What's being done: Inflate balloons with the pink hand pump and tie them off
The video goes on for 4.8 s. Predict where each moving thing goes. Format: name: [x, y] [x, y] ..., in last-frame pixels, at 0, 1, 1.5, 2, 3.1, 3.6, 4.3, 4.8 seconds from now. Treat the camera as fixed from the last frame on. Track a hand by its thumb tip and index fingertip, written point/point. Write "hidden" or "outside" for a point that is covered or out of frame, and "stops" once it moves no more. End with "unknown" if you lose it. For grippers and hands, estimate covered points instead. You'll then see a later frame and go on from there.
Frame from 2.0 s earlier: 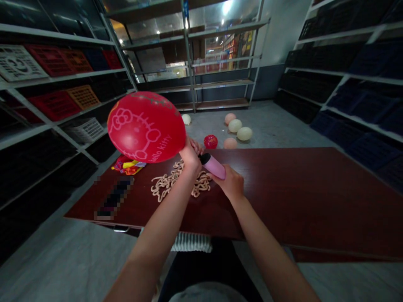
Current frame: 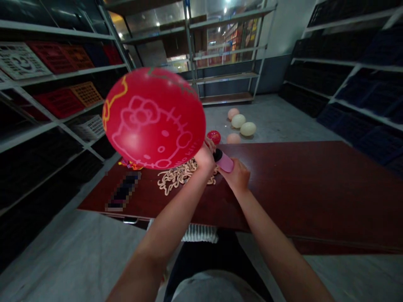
red Hello Kitty balloon: [154, 118] [81, 158] [129, 113] [147, 129] [91, 127] [159, 110] [117, 148] [88, 144]
pink hand pump: [224, 161] [203, 173] [217, 162] [211, 165] [212, 168] [219, 160] [205, 170] [207, 170]
left hand: [195, 130]/[202, 145] [130, 148]/[134, 158] [174, 119]/[184, 138] [183, 136]/[184, 147] [143, 124]/[153, 140] [196, 121]/[199, 138] [158, 146]/[157, 153] [137, 138]/[143, 150]
right hand: [220, 165]/[228, 161] [208, 177]/[210, 170] [215, 169]/[221, 164] [213, 171]/[219, 166] [212, 172]/[218, 164] [215, 167]/[224, 165] [208, 175]/[215, 170] [209, 174]/[214, 169]

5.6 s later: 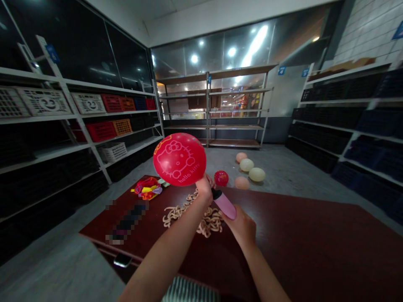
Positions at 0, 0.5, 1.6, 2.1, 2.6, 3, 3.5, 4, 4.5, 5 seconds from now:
red Hello Kitty balloon: [179, 159] [139, 174] [172, 160] [160, 183] [134, 177] [151, 157] [170, 162] [140, 181] [123, 161] [168, 165]
pink hand pump: [225, 204] [212, 212] [220, 206] [212, 210] [211, 210] [217, 207] [217, 207] [209, 215] [216, 210] [221, 206]
left hand: [207, 171]/[206, 180] [173, 180]/[170, 187] [199, 168]/[201, 185] [186, 182]/[189, 191] [164, 170]/[167, 180] [185, 164]/[184, 175] [196, 175]/[196, 184] [172, 184]/[169, 191] [164, 168]/[166, 178] [198, 177]/[198, 189]
right hand: [224, 211]/[226, 209] [214, 219]/[222, 214] [219, 212]/[227, 206] [213, 218]/[223, 213] [212, 216]/[221, 210] [217, 213]/[225, 207] [216, 212]/[226, 209] [212, 221]/[218, 214] [214, 217]/[223, 210] [219, 214]/[227, 207]

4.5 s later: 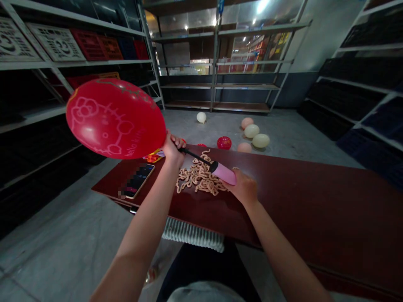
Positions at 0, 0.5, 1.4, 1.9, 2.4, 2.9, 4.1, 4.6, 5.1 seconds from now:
red Hello Kitty balloon: [116, 118] [173, 126] [107, 144] [157, 110] [158, 132] [115, 151] [171, 117] [124, 143] [101, 115]
left hand: [167, 129]/[171, 141] [207, 141]/[207, 153] [156, 147]/[156, 157] [203, 128]/[205, 145] [197, 140]/[197, 152] [162, 148]/[160, 157] [208, 134]/[208, 146] [169, 146]/[168, 153] [167, 122]/[171, 139]

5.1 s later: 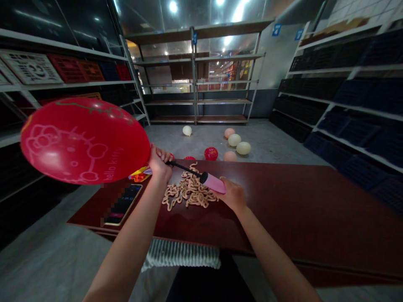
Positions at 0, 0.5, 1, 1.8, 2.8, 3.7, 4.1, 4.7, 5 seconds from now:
red Hello Kitty balloon: [86, 140] [163, 131] [133, 154] [93, 155] [146, 146] [140, 158] [152, 156] [133, 157] [119, 163]
pink hand pump: [213, 183] [220, 177] [212, 185] [213, 184] [221, 176] [221, 177] [215, 178] [223, 176] [231, 167]
left hand: [153, 140]/[158, 156] [199, 142]/[202, 159] [174, 159]/[175, 169] [149, 148]/[156, 162] [183, 150]/[185, 162] [176, 152]/[182, 164] [184, 154]/[191, 166] [168, 152]/[176, 164] [161, 150]/[171, 164]
right hand: [213, 189]/[220, 181] [217, 183]/[225, 181] [212, 191]/[220, 184] [213, 190]/[220, 181] [223, 181]/[228, 174] [222, 181]/[229, 174] [216, 183]/[221, 175] [229, 180]/[231, 172] [234, 170]/[237, 162]

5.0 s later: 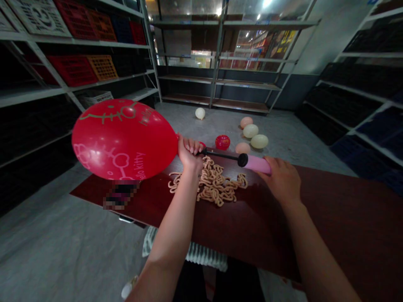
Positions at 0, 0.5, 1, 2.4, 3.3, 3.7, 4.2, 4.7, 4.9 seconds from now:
red Hello Kitty balloon: [125, 139] [146, 134] [178, 130] [256, 131] [251, 134] [261, 136] [261, 135] [264, 136] [260, 137]
pink hand pump: [257, 164] [245, 171] [253, 184] [246, 191] stops
left hand: [177, 130]/[186, 150] [197, 137]/[204, 156] [219, 145]/[225, 165] unknown
right hand: [259, 168]/[264, 160] [245, 177]/[252, 166] [235, 180]/[235, 170] [233, 169]/[224, 157] [246, 170]/[239, 170] [249, 167]/[241, 164] [252, 166]/[244, 163] [253, 161]/[246, 160] [250, 162]/[243, 162]

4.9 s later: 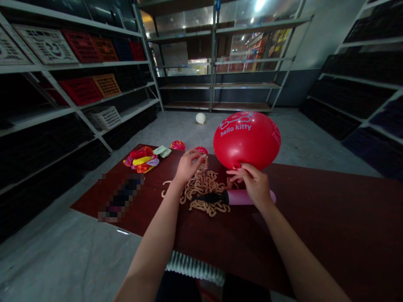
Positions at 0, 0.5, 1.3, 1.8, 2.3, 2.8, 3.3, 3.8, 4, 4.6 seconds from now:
red Hello Kitty balloon: [247, 141] [247, 144] [251, 145] [251, 145] [237, 148] [224, 148] [227, 150] [226, 150] [235, 150] [244, 143]
beige tie string: [204, 159] [214, 161] [218, 168] [215, 169] [222, 155] [223, 160] [236, 162] [230, 169] [220, 166] [222, 174]
left hand: [205, 155]/[203, 161] [218, 157]/[218, 150] [216, 157]/[215, 158] [219, 162]/[225, 156] [232, 174]/[237, 160] [229, 175]/[237, 172] [236, 182]/[242, 180] [221, 158]/[222, 157] [214, 153]/[215, 152] [218, 157]/[220, 159]
right hand: [238, 167]/[233, 167] [235, 168]/[231, 165] [237, 168]/[233, 165] [236, 167]/[232, 165] [233, 168]/[229, 167] [228, 172]/[221, 170] [235, 171]/[232, 167] [234, 172]/[236, 184] [219, 179]/[219, 186] [224, 176]/[227, 186]

